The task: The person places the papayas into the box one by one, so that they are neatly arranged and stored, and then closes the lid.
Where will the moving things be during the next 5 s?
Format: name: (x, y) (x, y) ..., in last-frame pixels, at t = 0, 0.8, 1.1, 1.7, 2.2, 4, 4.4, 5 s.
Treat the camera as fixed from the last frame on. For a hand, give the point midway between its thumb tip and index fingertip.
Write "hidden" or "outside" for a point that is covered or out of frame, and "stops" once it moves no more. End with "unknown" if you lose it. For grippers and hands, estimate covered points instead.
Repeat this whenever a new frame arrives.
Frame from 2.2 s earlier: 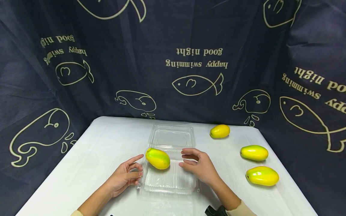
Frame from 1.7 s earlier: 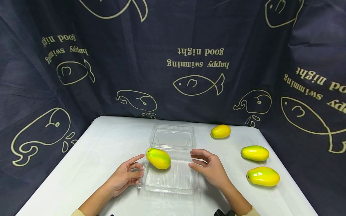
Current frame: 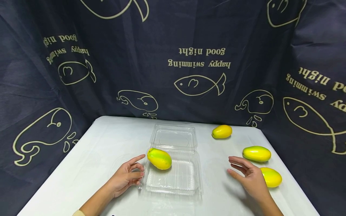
right hand: (231, 166) (246, 168) (252, 169) (261, 169) (267, 169) (271, 174) stops

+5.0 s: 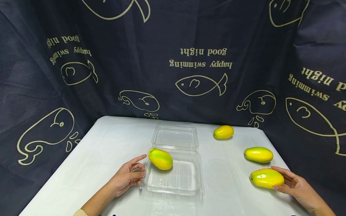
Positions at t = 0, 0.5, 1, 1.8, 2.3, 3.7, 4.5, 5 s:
yellow-green papaya: (267, 179) (267, 179) (266, 179) (263, 181) (258, 181) (246, 180) (238, 179) (234, 177)
right hand: (273, 177) (273, 178) (272, 179) (270, 181) (265, 181) (254, 180) (244, 179) (240, 178)

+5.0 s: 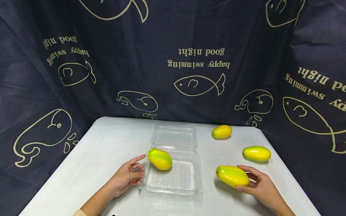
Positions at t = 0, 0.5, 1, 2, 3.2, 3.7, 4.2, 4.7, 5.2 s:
yellow-green papaya: (232, 176) (227, 175) (222, 175) (213, 171) (205, 167) (201, 165) (199, 163) (196, 161) (193, 159)
right hand: (238, 177) (234, 176) (229, 174) (219, 171) (211, 168) (207, 166) (205, 164) (202, 163) (199, 161)

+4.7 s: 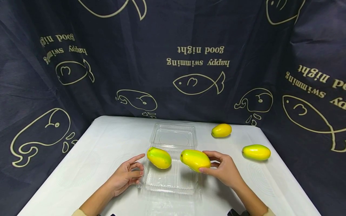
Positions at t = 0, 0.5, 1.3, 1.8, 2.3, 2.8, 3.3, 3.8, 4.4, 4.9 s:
yellow-green papaya: (195, 160) (193, 158) (189, 158) (186, 157) (184, 157) stops
right hand: (202, 162) (198, 160) (194, 158) (192, 158) (189, 158) (187, 158) (186, 159) stops

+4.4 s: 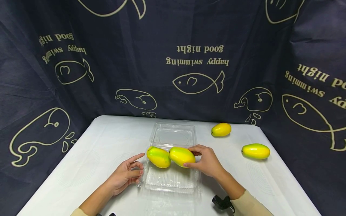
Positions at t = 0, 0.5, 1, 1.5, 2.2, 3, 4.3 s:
right hand: (185, 158) (185, 159) (185, 160) (186, 160) (186, 160) (186, 161) (197, 158)

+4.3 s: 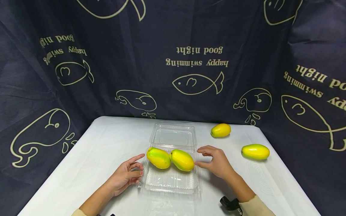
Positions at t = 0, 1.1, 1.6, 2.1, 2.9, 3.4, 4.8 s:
right hand: (197, 159) (212, 158) (221, 156) (228, 153) (240, 148) (246, 147) (254, 149)

